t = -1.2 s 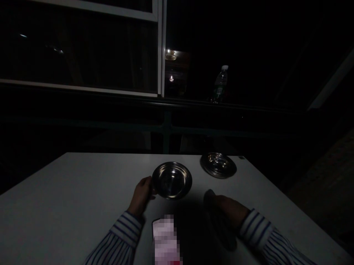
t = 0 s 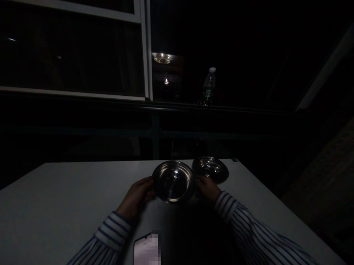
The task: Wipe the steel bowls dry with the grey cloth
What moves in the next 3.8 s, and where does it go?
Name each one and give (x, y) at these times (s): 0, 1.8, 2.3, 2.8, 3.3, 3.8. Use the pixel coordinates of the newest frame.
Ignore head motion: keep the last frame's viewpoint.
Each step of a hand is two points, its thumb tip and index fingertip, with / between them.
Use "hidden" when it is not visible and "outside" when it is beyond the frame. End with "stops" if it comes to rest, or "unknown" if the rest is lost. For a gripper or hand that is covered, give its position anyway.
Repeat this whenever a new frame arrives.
steel bowl: (174, 182) (164, 169) (164, 169) (164, 169) (164, 169) hidden
steel bowl: (211, 169) (210, 170) (210, 170) (206, 154) (177, 162) (176, 172)
left hand: (156, 182)/(158, 178) (201, 157)/(196, 163) (201, 157)/(195, 162) (194, 141)/(191, 145) (166, 151)/(164, 157) (164, 160)/(161, 169)
right hand: (195, 181)/(191, 184) (224, 163)/(225, 169) (222, 164)/(223, 171) unknown

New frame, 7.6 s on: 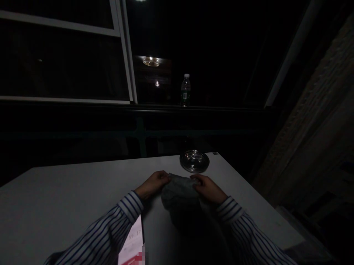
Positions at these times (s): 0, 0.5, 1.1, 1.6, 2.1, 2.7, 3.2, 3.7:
grey cloth: (181, 198) (156, 178) (143, 175) (133, 164) (134, 173) (141, 189) (140, 195) (141, 191)
left hand: (173, 179)/(170, 181) (143, 162)/(144, 159) (133, 158)/(128, 152) (104, 158)/(106, 161) (99, 153)/(103, 156) (119, 164)/(119, 167) (116, 175)/(115, 172) (116, 181)/(114, 184)
right hand: (195, 187)/(189, 179) (172, 158)/(169, 155) (138, 140)/(134, 135) (150, 136)/(148, 136) (157, 147)/(156, 148) (159, 157)/(158, 158) (159, 181)/(163, 180) (163, 176)/(166, 178)

